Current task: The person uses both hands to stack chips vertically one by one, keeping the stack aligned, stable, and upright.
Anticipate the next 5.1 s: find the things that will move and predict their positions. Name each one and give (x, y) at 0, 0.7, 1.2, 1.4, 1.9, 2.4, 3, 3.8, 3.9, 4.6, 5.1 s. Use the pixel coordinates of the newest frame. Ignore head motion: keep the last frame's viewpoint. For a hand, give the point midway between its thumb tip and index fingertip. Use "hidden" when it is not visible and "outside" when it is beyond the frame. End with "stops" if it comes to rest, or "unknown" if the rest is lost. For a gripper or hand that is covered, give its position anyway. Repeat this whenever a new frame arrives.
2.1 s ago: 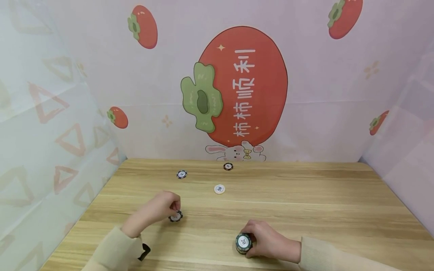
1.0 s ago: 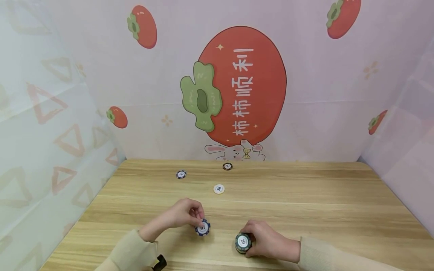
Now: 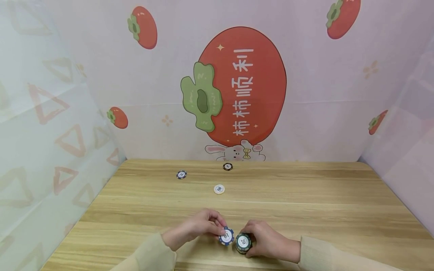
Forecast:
blue 10 poker chip: (226, 236) (238, 240) (241, 241) stops
left hand: (222, 233) (232, 236) (235, 238) (236, 239) (236, 239) (229, 233) (214, 217) (197, 185) (195, 183) (182, 174) (182, 176)

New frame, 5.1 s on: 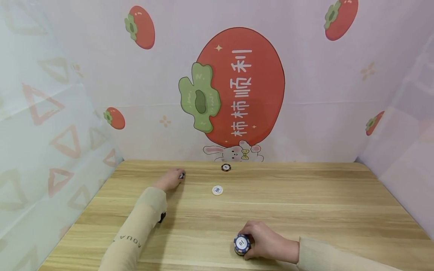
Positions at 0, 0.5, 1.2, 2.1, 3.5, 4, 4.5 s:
blue 10 poker chip: (182, 175) (181, 177) (181, 180) (190, 190) (214, 220) (223, 229) (229, 236)
left hand: (180, 177) (178, 179) (177, 179) (187, 190) (213, 219) (220, 226) (224, 232)

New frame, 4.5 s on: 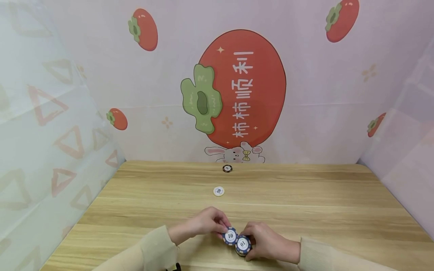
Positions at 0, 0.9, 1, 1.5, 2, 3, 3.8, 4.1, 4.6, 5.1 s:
blue 10 poker chip: (231, 236) (239, 242) (240, 242) stops
left hand: (225, 232) (233, 239) (234, 239) (235, 240) (236, 240) (227, 215) (221, 197) (219, 195) (217, 194) (215, 194)

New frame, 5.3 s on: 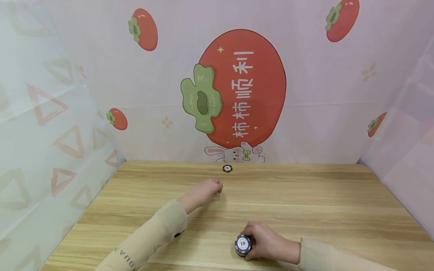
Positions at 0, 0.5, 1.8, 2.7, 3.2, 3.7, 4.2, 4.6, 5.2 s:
white 50 poker chip: (217, 196) (221, 203) (232, 235) (240, 243) stops
left hand: (215, 195) (220, 204) (227, 231) (234, 241) (236, 241) (236, 239) (231, 209) (228, 187) (228, 172)

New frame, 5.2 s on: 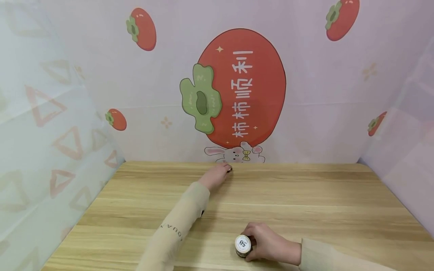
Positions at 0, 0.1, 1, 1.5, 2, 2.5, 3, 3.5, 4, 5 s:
black 100 poker chip: (230, 169) (229, 169) (229, 170) (228, 174) (227, 176) (228, 185) (229, 198) (230, 211) (230, 224) (237, 237)
left hand: (228, 172) (227, 170) (227, 174) (224, 173) (224, 175) (226, 185) (227, 199) (228, 213) (229, 226) (232, 235)

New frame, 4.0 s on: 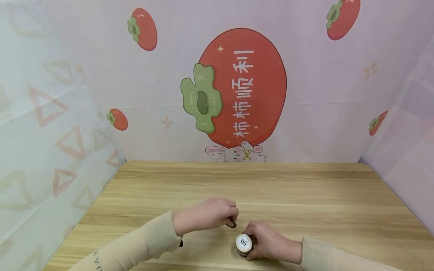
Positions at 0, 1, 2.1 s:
black 100 poker chip: (231, 223) (237, 236) (245, 242)
left hand: (230, 225) (233, 234) (238, 238)

